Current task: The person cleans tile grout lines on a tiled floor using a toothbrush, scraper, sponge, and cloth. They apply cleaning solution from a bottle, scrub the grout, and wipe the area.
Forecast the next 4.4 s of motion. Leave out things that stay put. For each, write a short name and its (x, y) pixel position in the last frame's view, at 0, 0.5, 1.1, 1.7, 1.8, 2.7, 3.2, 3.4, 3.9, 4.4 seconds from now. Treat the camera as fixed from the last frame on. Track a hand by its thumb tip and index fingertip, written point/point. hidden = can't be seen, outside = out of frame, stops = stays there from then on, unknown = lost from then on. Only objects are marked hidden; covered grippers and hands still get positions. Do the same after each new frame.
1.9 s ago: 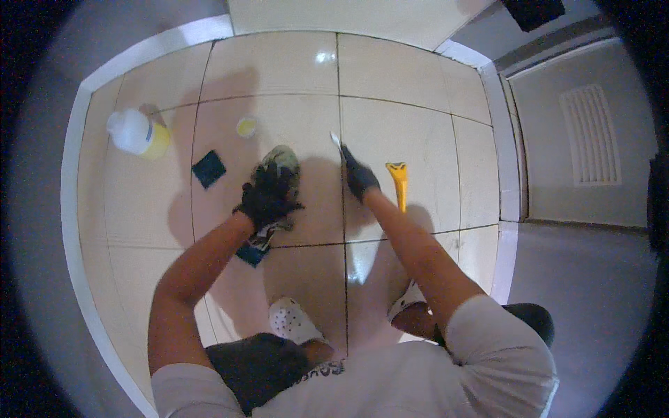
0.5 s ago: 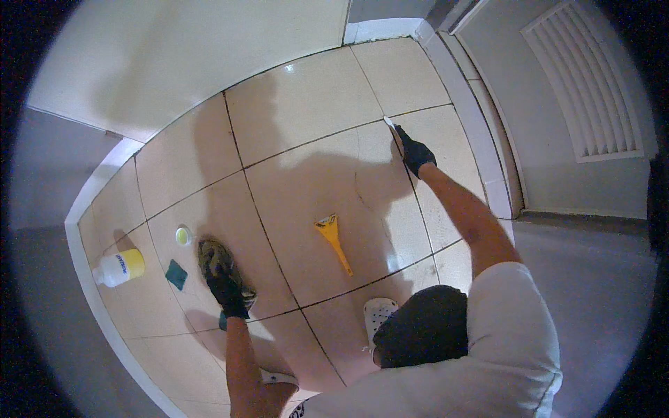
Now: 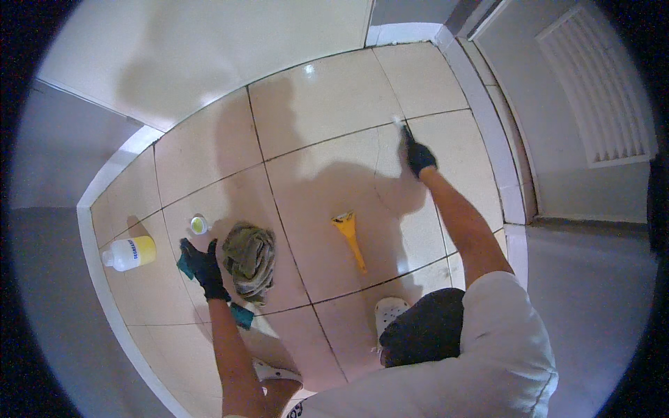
red and white toothbrush: (407, 136) (398, 140) (415, 135) (390, 137) (354, 148) (393, 132) (405, 135) (429, 179) (431, 170) (359, 140)
small white bottle cap: (198, 225) (198, 225) (199, 219) (271, 180) (280, 181) (255, 190) (252, 196) (251, 201) (247, 204) (270, 198)
left hand: (213, 241)/(182, 238) (217, 232)/(185, 229) (213, 217)/(199, 217) (286, 184)/(260, 166) (295, 187)/(269, 167) (269, 196)/(243, 183) (265, 202)/(240, 190) (262, 203)/(237, 193) (259, 205)/(237, 197) (282, 202)/(257, 188)
right hand: (402, 144)/(402, 128) (391, 147)/(396, 131) (411, 146)/(417, 131) (389, 147)/(385, 133) (366, 157)/(357, 149) (398, 132)/(400, 131) (411, 138)/(416, 140) (432, 188)/(431, 185) (430, 178)/(430, 178) (359, 144)/(363, 144)

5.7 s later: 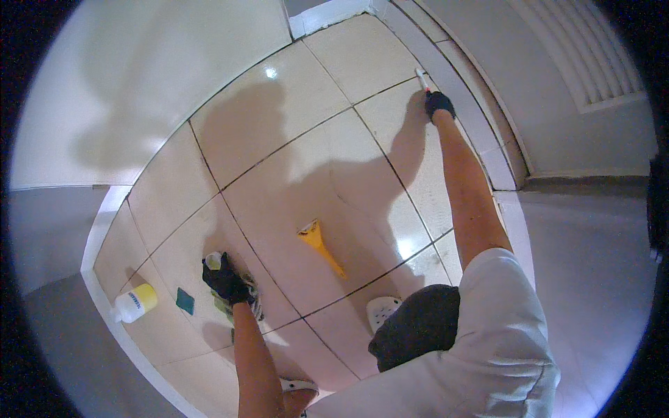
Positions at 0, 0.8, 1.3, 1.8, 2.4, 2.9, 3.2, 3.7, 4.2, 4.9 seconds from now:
red and white toothbrush: (425, 88) (410, 101) (437, 94) (465, 160) (421, 128) (275, 237) (293, 235) (274, 217) (264, 214) (300, 272)
small white bottle cap: (214, 261) (217, 259) (218, 258) (218, 284) (222, 283) (198, 266) (196, 271) (193, 272) (191, 273) (210, 263)
left hand: (225, 255)/(213, 258) (225, 254)/(220, 257) (227, 253)/(223, 258) (230, 278)/(217, 279) (234, 273)/(217, 273) (218, 258)/(191, 255) (221, 261)/(190, 256) (217, 260)/(190, 256) (212, 260)/(189, 257) (232, 253)/(210, 243)
right hand: (423, 92)/(426, 100) (407, 108)/(411, 114) (435, 96)/(438, 107) (463, 166)/(462, 176) (416, 133)/(416, 135) (278, 239)/(258, 225) (308, 255)/(295, 231) (285, 233)/(271, 212) (271, 231)/(266, 208) (316, 291)/(300, 269)

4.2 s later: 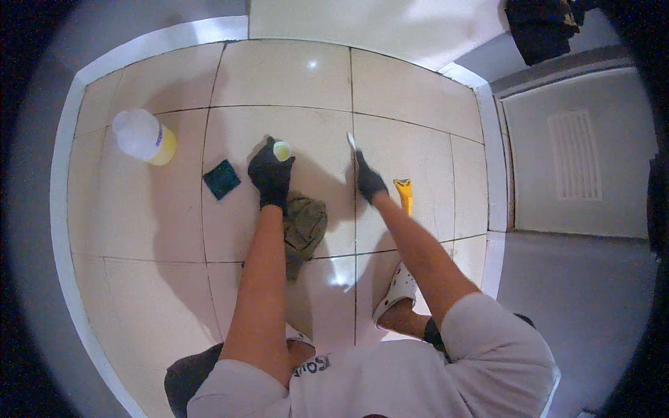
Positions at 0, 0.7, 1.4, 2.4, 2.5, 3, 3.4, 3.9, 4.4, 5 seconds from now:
red and white toothbrush: (358, 155) (369, 215) (364, 183) (294, 158) (297, 144) (361, 75) (361, 83) (358, 126) (407, 153) (405, 163)
yellow scraper: (405, 199) (405, 199) (405, 199) (405, 199) (405, 199) (405, 199) (405, 199) (405, 199) (405, 199) (352, 83)
small white bottle cap: (281, 150) (311, 155) (280, 140) (281, 142) (284, 138) (269, 129) stops
left hand: (291, 158)/(272, 137) (316, 165)/(304, 142) (289, 149)/(258, 128) (283, 148)/(265, 132) (289, 144)/(273, 129) (287, 144)/(257, 129) (271, 146)/(247, 136) stops
right hand: (356, 171)/(360, 152) (372, 237)/(372, 212) (364, 201)/(367, 180) (302, 168)/(290, 151) (308, 157)/(294, 142) (363, 88)/(362, 74) (365, 102)/(361, 86) (359, 147)/(360, 123) (408, 170)/(423, 158) (350, 90)/(356, 87)

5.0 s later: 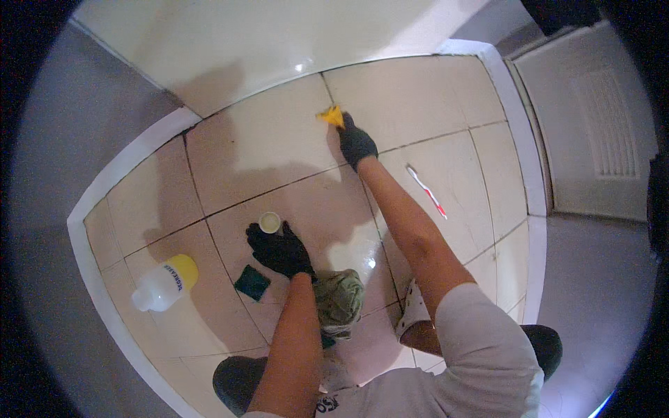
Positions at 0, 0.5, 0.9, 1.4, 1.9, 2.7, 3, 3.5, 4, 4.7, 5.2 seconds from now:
yellow scraper: (339, 123) (327, 83) (328, 94) (331, 84) (343, 96) (333, 76) (336, 97) (332, 76) (344, 101) (362, 155) (358, 141)
right hand: (340, 127)/(345, 116) (326, 88)/(334, 78) (330, 98)/(334, 89) (332, 94)/(338, 84) (350, 100)/(346, 89) (337, 77)/(337, 72) (344, 100)/(341, 93) (342, 77)/(338, 68) (355, 103)/(350, 94) (372, 160)/(366, 147) (366, 142)/(361, 129)

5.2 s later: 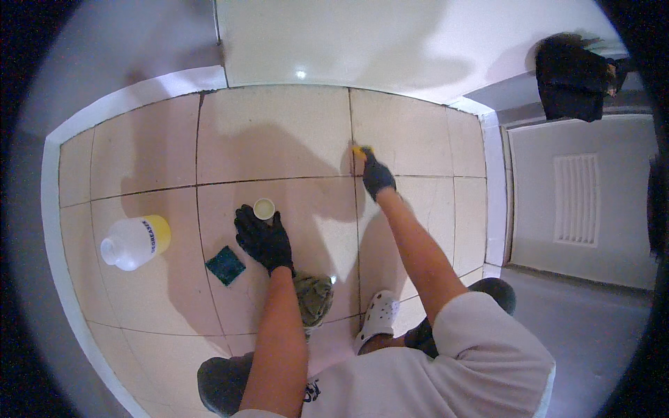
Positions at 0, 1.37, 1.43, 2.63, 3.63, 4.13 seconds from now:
yellow scraper: (366, 159) (347, 141) (352, 138) (342, 176) (358, 148) (360, 115)
right hand: (366, 163)/(363, 150) (343, 137)/(350, 129) (346, 134)/(352, 125) (338, 175)/(349, 162) (359, 154)/(360, 141) (359, 122)/(358, 113)

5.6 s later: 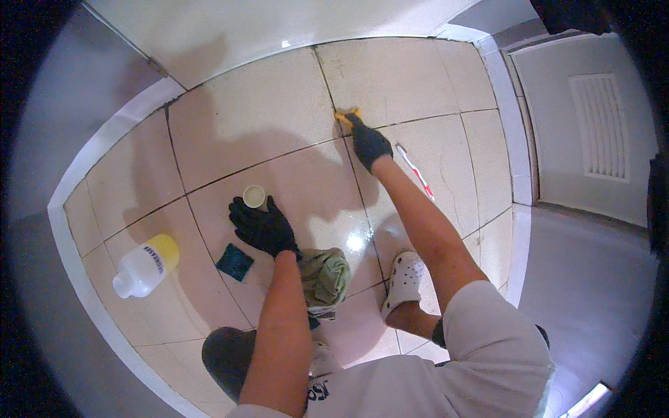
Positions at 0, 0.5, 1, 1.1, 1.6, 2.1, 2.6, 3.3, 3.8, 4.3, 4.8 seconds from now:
yellow scraper: (354, 124) (356, 172) (368, 190) (377, 220) (365, 221) (358, 210) (364, 153) (376, 114) (363, 116) (387, 112) (365, 118)
olive green cloth: (324, 280) (324, 280) (324, 280) (324, 280) (324, 280) (320, 285) (331, 258) stops
left hand: (268, 197)/(236, 198) (268, 195)/(237, 195) (271, 190)/(238, 191) (270, 192)/(237, 193) (277, 216)/(247, 205) (326, 265)/(319, 246) (314, 230)/(288, 213) (320, 233)/(293, 214) stops
right hand: (350, 124)/(346, 111) (352, 180)/(352, 161) (364, 198)/(362, 183) (372, 223)/(368, 208) (361, 220)/(352, 203) (351, 216)/(347, 202) (361, 155)/(355, 139) (368, 119)/(367, 101) (362, 120)/(357, 103) (376, 117)/(373, 101) (361, 121)/(358, 106)

